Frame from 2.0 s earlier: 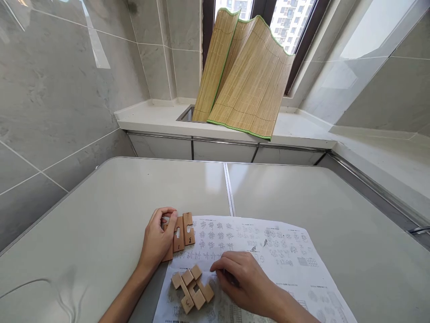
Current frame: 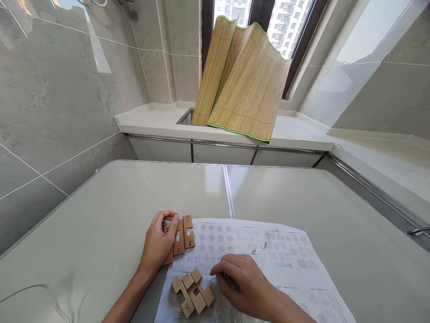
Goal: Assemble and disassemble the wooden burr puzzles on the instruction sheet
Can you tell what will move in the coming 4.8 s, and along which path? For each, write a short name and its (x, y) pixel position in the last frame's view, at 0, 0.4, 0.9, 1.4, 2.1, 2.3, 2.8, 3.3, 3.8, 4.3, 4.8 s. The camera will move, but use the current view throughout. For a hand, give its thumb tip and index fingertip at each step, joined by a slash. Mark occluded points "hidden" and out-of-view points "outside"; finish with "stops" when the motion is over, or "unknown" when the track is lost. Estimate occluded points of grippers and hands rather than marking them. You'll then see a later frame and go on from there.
flat wooden piece with side notch: (189, 231) (189, 231) (189, 232) (191, 233) (191, 231) (191, 231) (195, 231) (195, 233) (212, 248) outside outside
flat wooden piece with T-shaped slot: (179, 238) (179, 238) (181, 237) (181, 238) (181, 233) (181, 233) (185, 235) (185, 238) (200, 252) (225, 278) (233, 254)
flat wooden piece with center slot: (168, 249) (168, 249) hidden hidden hidden hidden hidden hidden (189, 257) (214, 269) (225, 242)
left hand: (177, 216)/(177, 218) (178, 216)/(178, 218) (198, 244)/(193, 219) (197, 248)/(191, 218) (199, 250)/(181, 208) (201, 251)/(183, 208) (200, 248)/(194, 215) (200, 247)/(195, 218) (217, 273)/(207, 223) (240, 318)/(231, 248) outside/(237, 322)
right hand: (221, 275)/(211, 279) (222, 275)/(211, 278) (222, 275)/(211, 278) (222, 275)/(212, 279) (221, 278)/(212, 279) (222, 276)/(212, 278) (221, 276)/(212, 279) (221, 277)/(211, 278) (227, 254)/(213, 242) (226, 251)/(210, 255) (234, 237)/(222, 238)

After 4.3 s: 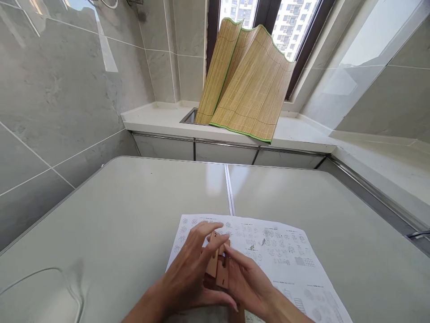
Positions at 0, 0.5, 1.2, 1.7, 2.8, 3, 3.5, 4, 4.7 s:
flat wooden piece with side notch: (235, 313) (235, 313) hidden hidden (221, 235) (221, 235) (215, 232) (213, 231) (218, 231)
flat wooden piece with T-shaped slot: (223, 268) (232, 247) (237, 240) (236, 242) (250, 229) (250, 230) (251, 234) (254, 247) (245, 263)
flat wooden piece with center slot: (212, 259) (224, 235) (230, 230) (228, 232) (240, 224) (234, 219) (227, 225) (232, 224) (224, 227)
left hand: (236, 306)/(229, 240) (236, 315)/(233, 309) (233, 308)/(236, 301) outside (218, 236)/(221, 231) (216, 241)/(220, 237) (211, 233)/(216, 237) (209, 230)/(214, 233) (212, 237)/(220, 243)
right hand: (225, 243)/(209, 247) (233, 231)/(221, 232) (241, 224)/(232, 219) (241, 223)/(229, 221) (240, 226)/(233, 235) (240, 227)/(231, 226) (238, 230)/(233, 225) (235, 239)/(234, 221) (232, 251)/(228, 231)

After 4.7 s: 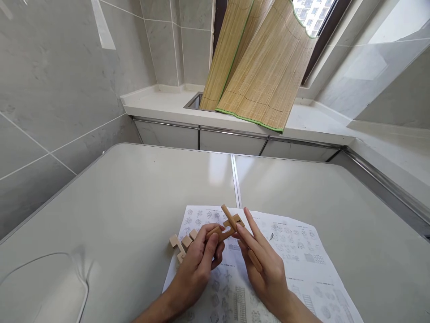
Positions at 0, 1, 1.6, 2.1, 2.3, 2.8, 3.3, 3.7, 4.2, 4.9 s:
flat wooden piece with side notch: (227, 227) (233, 228) (223, 218) (242, 249) (246, 267) (239, 289) (229, 288) (223, 284) (217, 301) (213, 307)
flat wooden piece with T-shaped slot: (255, 260) (247, 271) (261, 229) (258, 229) (253, 237) (249, 258) (236, 254) (217, 260) (212, 276) (206, 287)
flat wooden piece with center slot: (232, 222) (220, 229) (217, 224) (231, 249) (232, 260) (231, 268) (223, 260) (229, 257) (225, 275) (225, 294)
left hand: (220, 232)/(227, 238) (225, 238)/(226, 249) (215, 227)/(215, 240) (228, 241)/(230, 253) (233, 249)/(234, 259) (234, 249)/(232, 266) (227, 244)/(226, 260) (219, 236)/(216, 257) (221, 240)/(224, 256) (230, 250)/(234, 269)
right hand: (240, 247)/(237, 226) (240, 261)/(228, 240) (270, 216)/(250, 228) (258, 217)/(247, 223) (253, 223)/(237, 231) (247, 237)/(238, 250) (241, 239)/(228, 241) (232, 257)/(226, 249) (224, 272)/(227, 266) (224, 302)/(223, 312)

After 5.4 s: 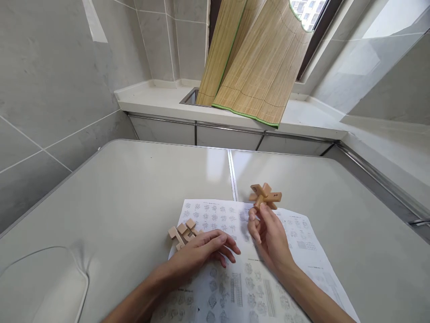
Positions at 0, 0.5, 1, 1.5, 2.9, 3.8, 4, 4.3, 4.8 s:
flat wooden piece with side notch: (268, 197) (293, 199) (294, 202) stops
flat wooden piece with T-shaped slot: (266, 194) (297, 200) (298, 205) stops
flat wooden piece with center slot: (260, 195) (287, 199) stops
notched wooden bar with round mark: (177, 239) (177, 239) (177, 239) (187, 245) (191, 253) (199, 265) (201, 271) (204, 270) (211, 256)
notched pale wooden bar: (185, 232) (185, 232) (185, 232) (192, 240) (210, 238) stops
notched pale wooden bar: (193, 228) (193, 228) (193, 228) (199, 234) (218, 238) stops
left hand: (232, 237)/(238, 253) (234, 238)/(235, 253) (234, 241)/(235, 255) (195, 210)/(203, 230) (194, 206)/(205, 214) (191, 211)/(207, 214) (193, 213)/(209, 217) (195, 212)/(210, 219) (207, 215)/(211, 224)
right hand: (260, 202)/(256, 213) (286, 196)/(283, 203) (288, 198)/(284, 204) (256, 205)/(251, 215) (226, 243)/(220, 233) (210, 294)/(198, 253) (210, 295)/(199, 259) (209, 289)/(204, 257) (217, 261)/(214, 251)

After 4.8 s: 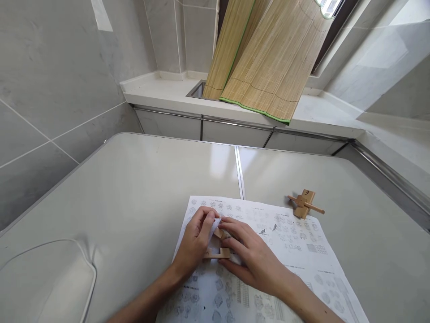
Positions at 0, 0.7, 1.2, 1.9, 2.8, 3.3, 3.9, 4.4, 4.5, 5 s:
notched wooden bar with round mark: (216, 254) (231, 231) (249, 207) (247, 209) (243, 213) (247, 211) (233, 229) (233, 223) stops
notched pale wooden bar: (218, 234) (218, 234) (218, 234) (232, 238) (233, 252) stops
notched pale wooden bar: (225, 236) (225, 236) (225, 236) (225, 236) (234, 238) (233, 235) (232, 218) (231, 219) (232, 221) (234, 228)
left hand: (213, 212)/(217, 221) (216, 215)/(220, 224) (224, 229)/(227, 231) (228, 234)/(226, 224) (228, 239)/(230, 233) (226, 230)/(227, 234) (223, 215)/(220, 213) (235, 233)/(226, 202) (236, 234)/(228, 202) (239, 241)/(234, 217)
right hand: (223, 259)/(220, 249) (236, 235)/(235, 229) (254, 208)/(251, 205) (253, 209)/(248, 207) (247, 212)/(245, 212) (252, 211)/(249, 210) (238, 233)/(241, 228) (239, 230)/(241, 222) stops

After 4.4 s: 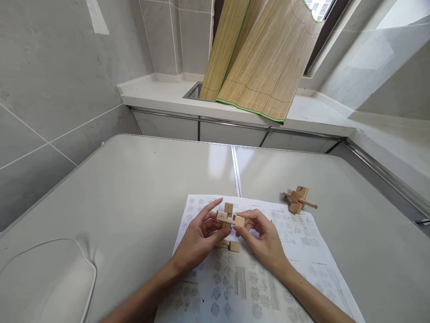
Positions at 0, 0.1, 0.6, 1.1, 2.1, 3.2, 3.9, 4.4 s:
notched wooden bar with round mark: (230, 220) (229, 221) (230, 219) (228, 218) (215, 208) (219, 211) (219, 211) (221, 216)
notched pale wooden bar: (229, 245) (229, 245) (229, 245) (229, 245) (241, 216) (253, 219) (242, 218) (233, 222)
notched pale wooden bar: (228, 215) (229, 217) (230, 224) (228, 225) (216, 214) (219, 217) (220, 218) (225, 225)
left hand: (231, 228)/(223, 200) (232, 230)/(225, 200) (235, 235)/(231, 213) (227, 220)/(229, 212) (214, 207)/(215, 203) (219, 211)/(219, 205) (219, 211)/(220, 205) (224, 219)/(225, 208)
right hand: (235, 226)/(238, 219) (235, 226)/(237, 219) (236, 223)/(237, 217) (235, 222)/(234, 215) (241, 220)/(232, 213) (255, 205)/(244, 212) (240, 221)/(238, 216) (236, 226)/(233, 220)

